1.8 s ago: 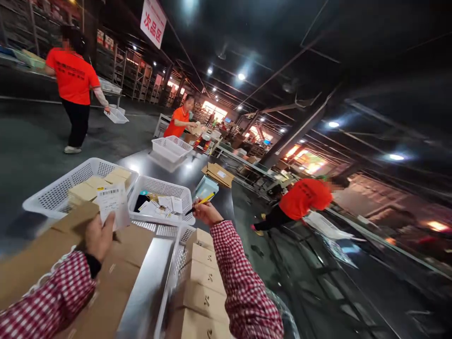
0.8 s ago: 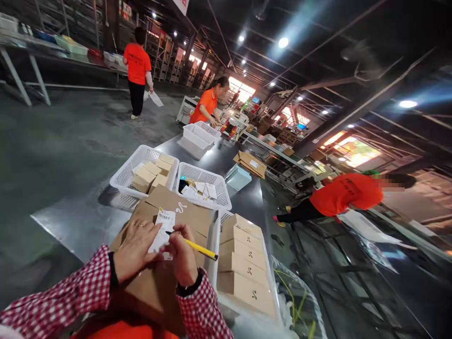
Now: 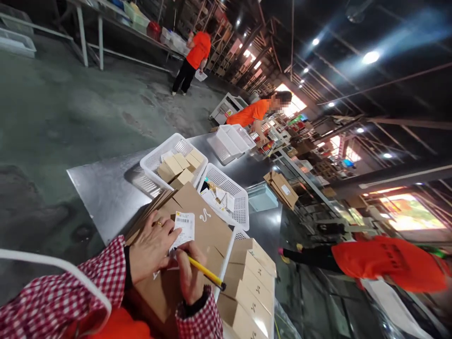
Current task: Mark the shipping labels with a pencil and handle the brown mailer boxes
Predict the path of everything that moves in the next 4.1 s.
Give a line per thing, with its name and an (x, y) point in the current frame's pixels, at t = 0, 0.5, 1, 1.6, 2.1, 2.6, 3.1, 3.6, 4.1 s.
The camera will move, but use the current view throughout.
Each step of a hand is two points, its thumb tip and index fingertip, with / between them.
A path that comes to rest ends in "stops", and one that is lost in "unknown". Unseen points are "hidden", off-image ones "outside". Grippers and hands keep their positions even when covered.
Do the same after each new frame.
long white shipping label: (182, 233) (181, 233) (182, 234) (182, 233) (182, 235) (182, 234) (182, 235) (182, 235) (182, 243)

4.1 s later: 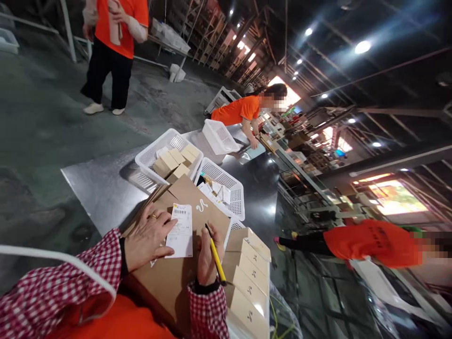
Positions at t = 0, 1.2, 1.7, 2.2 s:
yellow pencil with black ends: hidden (277, 295) (295, 298) (247, 217)
long white shipping label: (179, 233) (240, 261) (240, 316) outside
left hand: (171, 247)/(178, 222) (229, 272)/(221, 257) (256, 296)/(233, 303) (244, 313)/(211, 307)

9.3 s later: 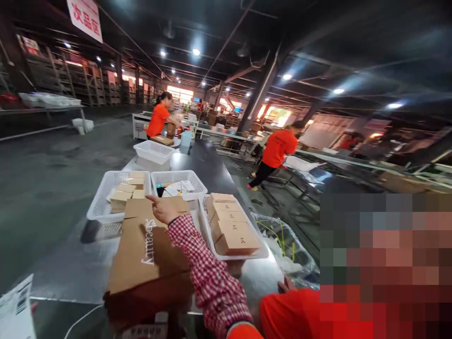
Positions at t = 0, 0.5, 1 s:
right hand: (163, 210)/(155, 199) (97, 217)/(97, 241) (160, 234)/(153, 235)

